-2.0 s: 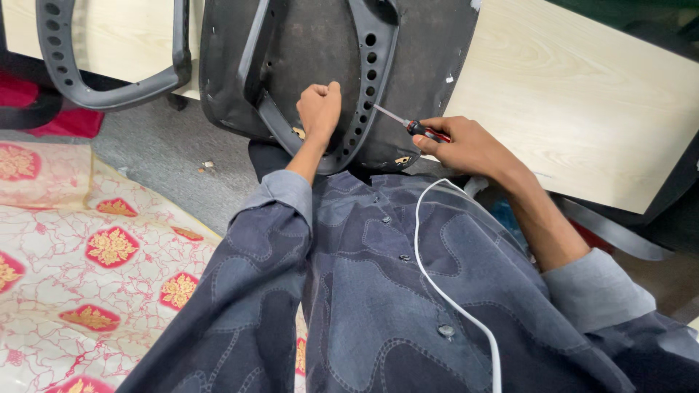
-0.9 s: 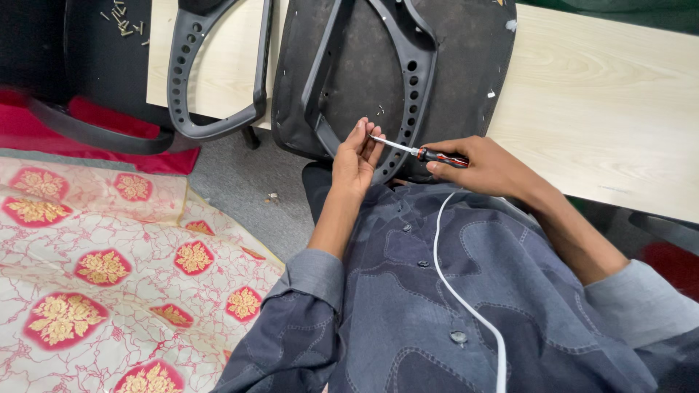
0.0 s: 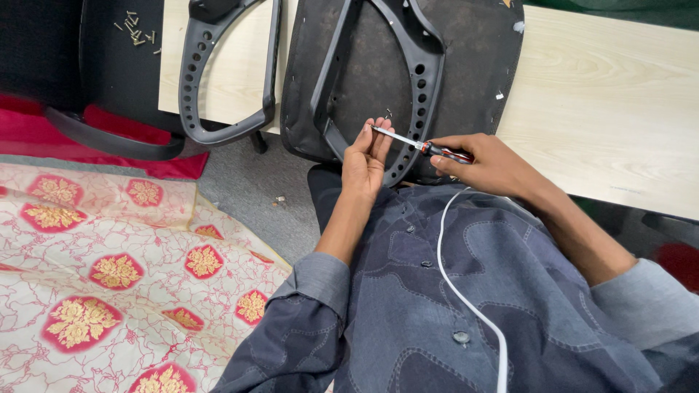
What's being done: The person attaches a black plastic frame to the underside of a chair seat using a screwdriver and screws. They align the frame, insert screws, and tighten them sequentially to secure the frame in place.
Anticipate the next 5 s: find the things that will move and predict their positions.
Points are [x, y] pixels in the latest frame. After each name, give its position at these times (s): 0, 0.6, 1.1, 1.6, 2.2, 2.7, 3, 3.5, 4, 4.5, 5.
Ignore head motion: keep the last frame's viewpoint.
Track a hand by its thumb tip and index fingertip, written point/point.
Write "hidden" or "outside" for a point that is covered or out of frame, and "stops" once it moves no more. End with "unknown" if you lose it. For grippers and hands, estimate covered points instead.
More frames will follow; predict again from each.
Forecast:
red and black screwdriver: [426, 147] [427, 150] [431, 147] [441, 149] [436, 136] [423, 96] [409, 101] [394, 98] [392, 100] [421, 86] [434, 83]
black plastic armrest frame: [422, 90] [422, 90] [422, 90] [414, 98] [420, 85] [429, 88] [431, 118] [433, 125] [441, 128] [443, 123] [448, 137]
small screw: [372, 127] [371, 122] [374, 117] [384, 122] [379, 112] [361, 81] [352, 96] [341, 101] [339, 102] hidden hidden
left hand: [366, 126]/[373, 119] [366, 124]/[375, 118] [359, 135]/[369, 129] [350, 148]/[328, 151] [338, 129]/[331, 129] [337, 118]/[328, 114] [337, 126]/[325, 113] [336, 134]/[326, 117] [341, 132]/[331, 113] [347, 117]/[344, 107] [353, 106]/[351, 101]
right hand: [434, 162]/[430, 145] [438, 153]/[428, 154] [444, 151]/[434, 147] [452, 153]/[442, 151] [448, 146]/[439, 137] [433, 110]/[427, 91] [420, 113]/[414, 92] [404, 109]/[397, 89] [402, 110]/[395, 90] [431, 76]/[421, 86] [448, 100]/[449, 80]

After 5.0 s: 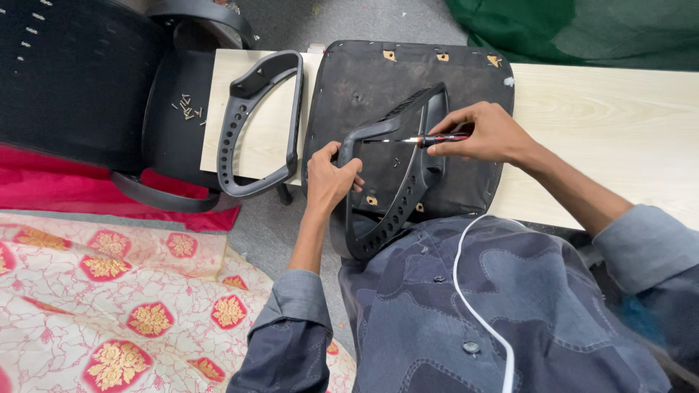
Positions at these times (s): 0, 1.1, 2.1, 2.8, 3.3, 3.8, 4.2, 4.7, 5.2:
red and black screwdriver: [422, 140] [422, 144] [423, 143] [422, 144] [424, 146] [423, 153] [437, 152] [429, 150] [430, 148]
black plastic armrest frame: [418, 170] [417, 179] [422, 179] [422, 181] [420, 182] [417, 187] [437, 188] [432, 185] [423, 186]
left hand: [355, 161]/[354, 158] [355, 158]/[354, 156] [357, 158]/[355, 158] [359, 157]/[356, 154] [360, 155]/[352, 144] [369, 155]/[360, 147] [362, 167]/[367, 152] [359, 169]/[364, 147] [357, 169]/[361, 148]
right hand: [434, 152]/[435, 138] [428, 137]/[436, 149] [426, 156]/[432, 141] [428, 149]/[433, 158] [428, 158]/[432, 149] [425, 157]/[432, 173] [443, 167]/[444, 146] [437, 162]/[437, 154] [436, 159]/[431, 146]

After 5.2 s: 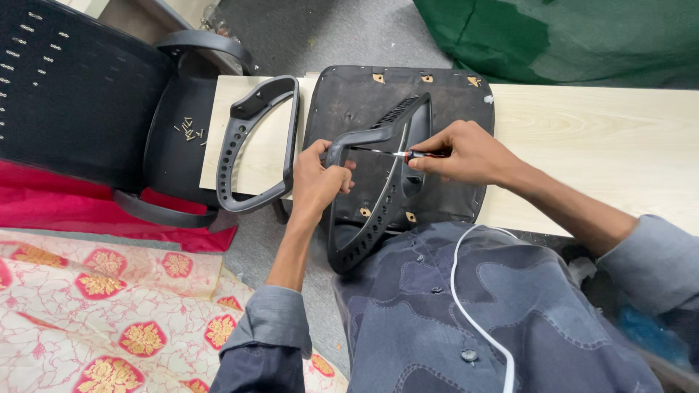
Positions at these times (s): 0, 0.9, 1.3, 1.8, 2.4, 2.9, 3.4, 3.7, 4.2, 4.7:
red and black screwdriver: [410, 155] [407, 164] [405, 179] [410, 182] [423, 162] [428, 169] [432, 160] [432, 158] [435, 158] [431, 162]
black plastic armrest frame: [395, 183] [391, 193] [379, 200] [382, 196] [403, 186] [417, 200] [417, 201] [418, 198] [414, 195] [410, 193]
left hand: [341, 177]/[345, 157] [339, 169]/[347, 155] [341, 163]/[352, 148] [348, 168]/[356, 151] [355, 170]/[361, 152] [362, 180]/[369, 165] [361, 177]/[367, 167] stops
right hand: [415, 165]/[411, 154] [412, 176]/[410, 161] [406, 177]/[404, 196] [406, 198]/[420, 187] [436, 181]/[434, 155] [437, 179]/[438, 165] [447, 183]/[443, 157] [453, 170]/[450, 159] [450, 171]/[452, 161] [446, 162]/[440, 164]

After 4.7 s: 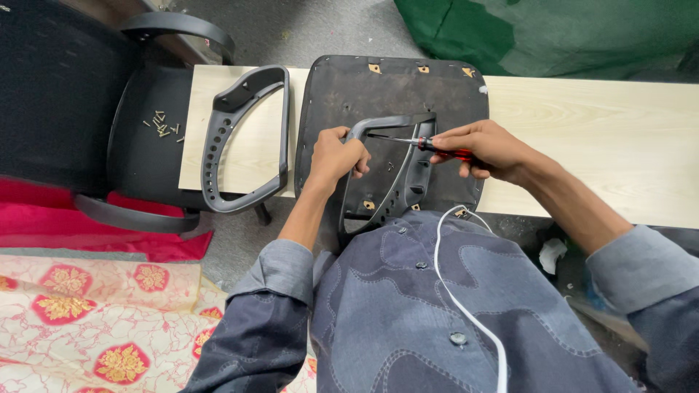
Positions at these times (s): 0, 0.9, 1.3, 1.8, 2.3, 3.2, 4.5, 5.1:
right hand: [440, 142]/[432, 145] [434, 150]/[426, 153] [436, 165]/[430, 145] [426, 158]/[423, 156] [428, 153]/[424, 156] [425, 159]/[441, 155] [428, 153]/[446, 145] [437, 153]/[450, 136]

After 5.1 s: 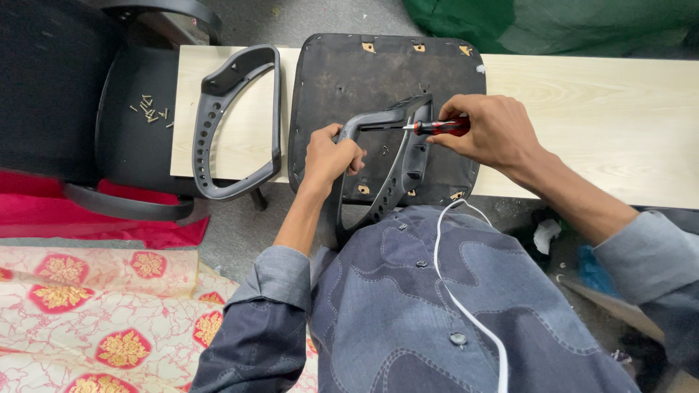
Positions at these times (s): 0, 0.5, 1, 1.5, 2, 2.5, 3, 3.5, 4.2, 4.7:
red and black screwdriver: [419, 128] [418, 135] [419, 133] [421, 135] [423, 135] [437, 135] [437, 145] stops
black plastic armrest frame: [400, 167] [399, 168] [399, 168] [400, 168] [403, 167] [414, 167] stops
left hand: [352, 154]/[355, 141] [352, 154]/[356, 141] [353, 155]/[358, 142] [352, 156]/[358, 140] [352, 157]/[359, 138] [360, 163]/[369, 141] [364, 166]/[373, 144] [364, 167]/[372, 144] [365, 170]/[374, 148] [368, 170]/[377, 149]
right hand: [434, 140]/[448, 122] [431, 132]/[448, 143] [430, 148]/[452, 135] [429, 147]/[449, 143] [437, 149]/[443, 133] [444, 155]/[440, 117] [448, 159]/[442, 148] [437, 165]/[432, 139] [447, 165]/[439, 141] [463, 173]/[448, 142]

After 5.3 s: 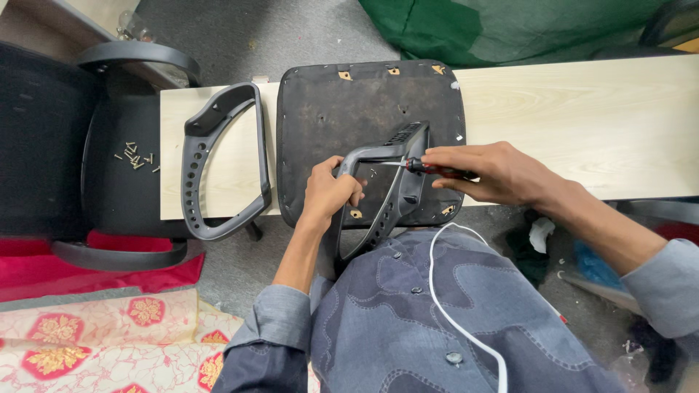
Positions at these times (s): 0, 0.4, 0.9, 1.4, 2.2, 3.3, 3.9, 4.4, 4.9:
right hand: [441, 190]/[423, 161] [444, 140]/[436, 161] [439, 182]/[440, 158] [441, 180]/[433, 157] [442, 151]/[440, 162] [438, 164]/[438, 187] [431, 186]/[414, 157] [438, 164]/[424, 169] [427, 186]/[411, 157]

